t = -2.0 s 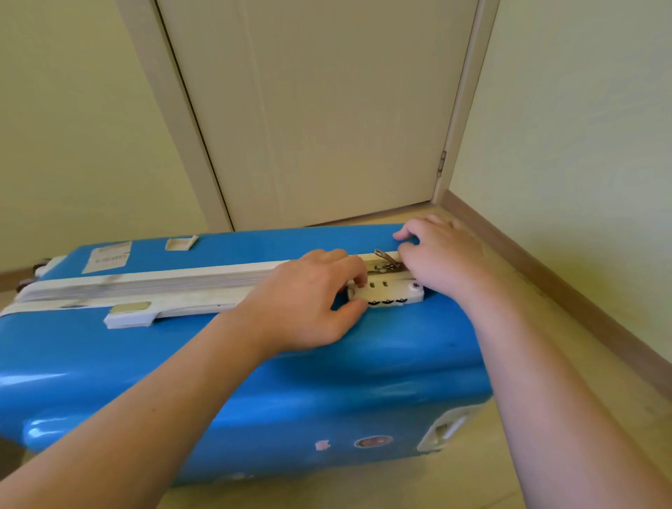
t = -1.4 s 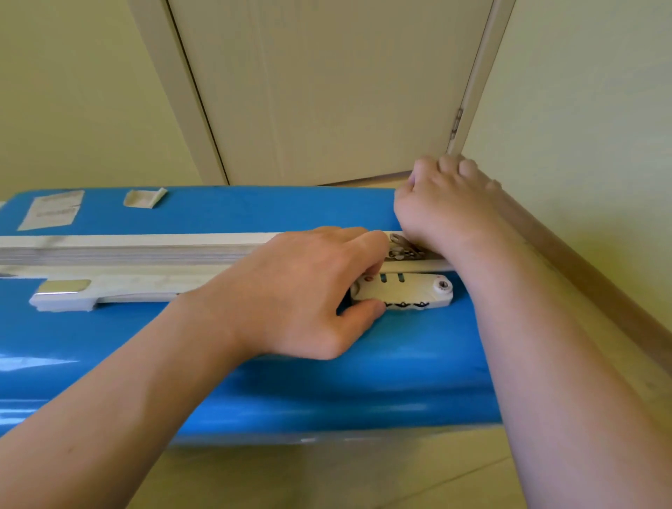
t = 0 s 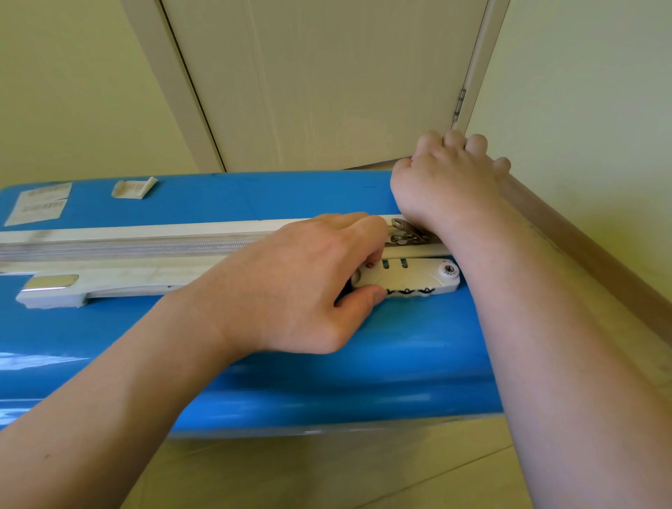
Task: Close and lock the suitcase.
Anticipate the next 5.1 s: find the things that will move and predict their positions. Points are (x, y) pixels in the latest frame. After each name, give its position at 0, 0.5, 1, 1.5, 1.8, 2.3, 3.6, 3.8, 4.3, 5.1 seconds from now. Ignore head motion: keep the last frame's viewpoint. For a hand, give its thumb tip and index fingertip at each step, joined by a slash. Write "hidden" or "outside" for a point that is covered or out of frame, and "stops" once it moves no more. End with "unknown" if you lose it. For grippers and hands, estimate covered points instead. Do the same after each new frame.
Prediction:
left hand: (380, 289)/(369, 265) (379, 290)/(367, 268) (380, 290)/(367, 267) (376, 291)/(367, 268) (384, 291)/(368, 267) (370, 290)/(367, 267) (374, 287)/(368, 267) (375, 292)/(368, 267) (385, 289)/(370, 267) (327, 232)/(366, 239)
right hand: (418, 155)/(425, 151) (417, 157)/(425, 151) (418, 156)/(426, 151) (417, 155)/(425, 152) (417, 154)/(425, 151) (417, 156)/(425, 151) (417, 156)/(425, 152) (417, 155)/(425, 151) (417, 156)/(426, 152) (415, 160)/(409, 160)

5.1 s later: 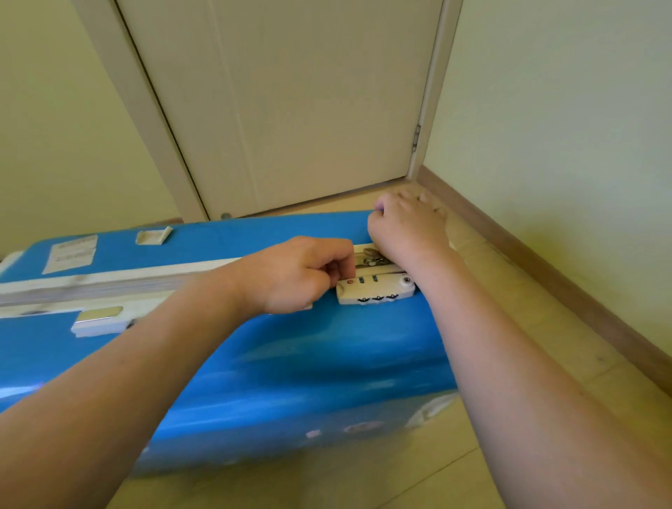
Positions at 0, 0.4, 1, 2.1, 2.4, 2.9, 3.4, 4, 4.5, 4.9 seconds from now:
metal zipper pull: (375, 255) (375, 255) (375, 255) (390, 252) (382, 253) (385, 249) (377, 252) (374, 250) (370, 246) (362, 237)
left hand: (321, 278)/(352, 281) (304, 241)/(333, 240) (330, 219)/(346, 206) (377, 236)/(375, 242) (373, 235)/(370, 242) (373, 233)/(369, 240) (372, 237)/(372, 245) (368, 238)/(365, 247) (353, 245)/(365, 249) (333, 232)/(358, 223)
right hand: (383, 209)/(378, 206) (389, 245)/(400, 244) (406, 223)/(402, 218) (339, 268)/(403, 236) (338, 264)/(399, 236) (342, 268)/(400, 243) (342, 263)/(403, 248) (341, 263)/(397, 250) (341, 256)/(397, 239) (338, 256)/(403, 237)

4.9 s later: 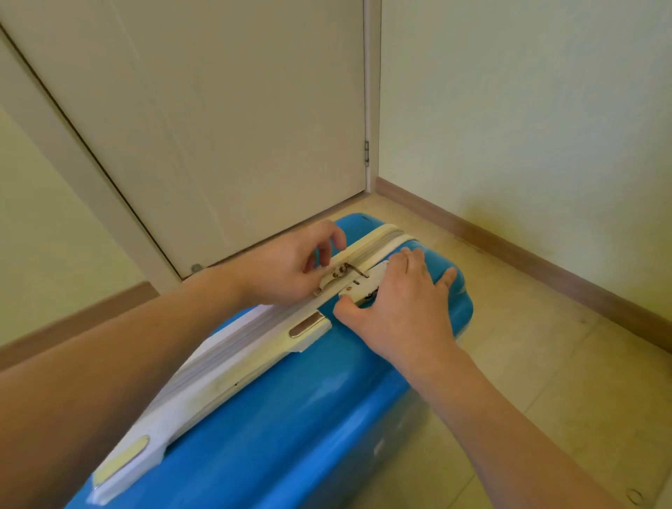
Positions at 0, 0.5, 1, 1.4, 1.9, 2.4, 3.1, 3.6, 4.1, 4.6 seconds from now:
metal zipper pull: (327, 280) (334, 273) (340, 272) (340, 271) (338, 271) (337, 272) (356, 282) stops
left hand: (325, 270)/(348, 257) (297, 271)/(333, 271) (298, 267)/(335, 268) (308, 271)/(335, 270) (297, 265)/(336, 264) (309, 264)/(334, 262) (347, 268)/(353, 275) (346, 261)/(354, 257) (354, 269)/(360, 267) (353, 271)/(360, 265)

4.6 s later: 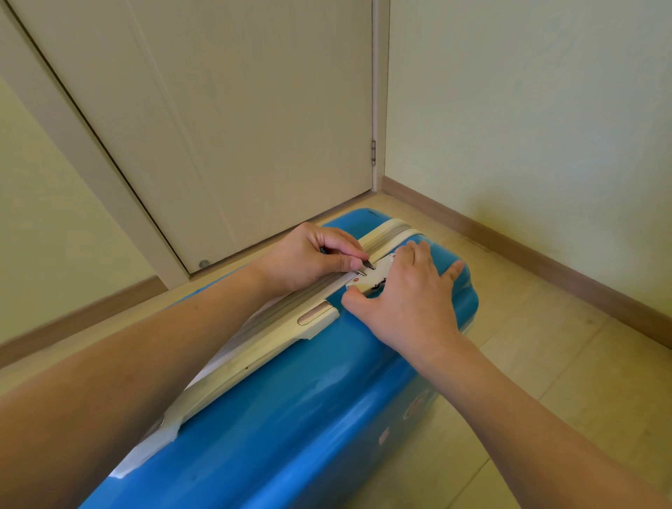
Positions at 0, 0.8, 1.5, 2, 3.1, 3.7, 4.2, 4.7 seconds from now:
blue hard-shell suitcase: (273, 376) (273, 376) (273, 376) (234, 415) (290, 376) (405, 191) (347, 161) (350, 162)
metal zipper pull: (369, 264) (371, 269) (365, 262) (431, 89) stops
left hand: (360, 263)/(367, 258) (365, 268)/(371, 267) (358, 256)/(367, 249) (332, 307)/(295, 306) (333, 242)/(290, 270) (388, 137)/(350, 190) (356, 152)/(343, 199) (305, 206)/(304, 241)
right hand: (351, 284)/(399, 255) (351, 291)/(402, 258) (388, 271)/(400, 259) (433, 242)/(436, 242) (478, 154)/(464, 187) outside outside outside

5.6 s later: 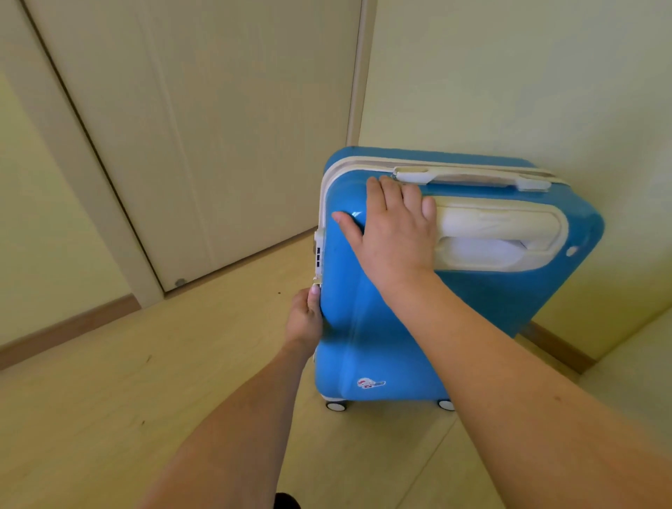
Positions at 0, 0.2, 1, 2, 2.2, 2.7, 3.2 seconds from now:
blue hard-shell suitcase: (425, 283) (430, 278) (460, 285) (561, 296) (578, 297) (584, 281) (592, 265)
left hand: (317, 284)/(325, 296) (303, 280)/(293, 270) (452, 177)/(431, 160) (558, 173)/(548, 163) (578, 173)/(567, 165) (589, 165)/(580, 158) (602, 156)/(593, 154)
right hand: (343, 209)/(383, 193) (373, 196)/(387, 188) (515, 194)/(518, 173) (630, 209)/(650, 207) (655, 210)/outside (662, 198)/outside (670, 184)/outside

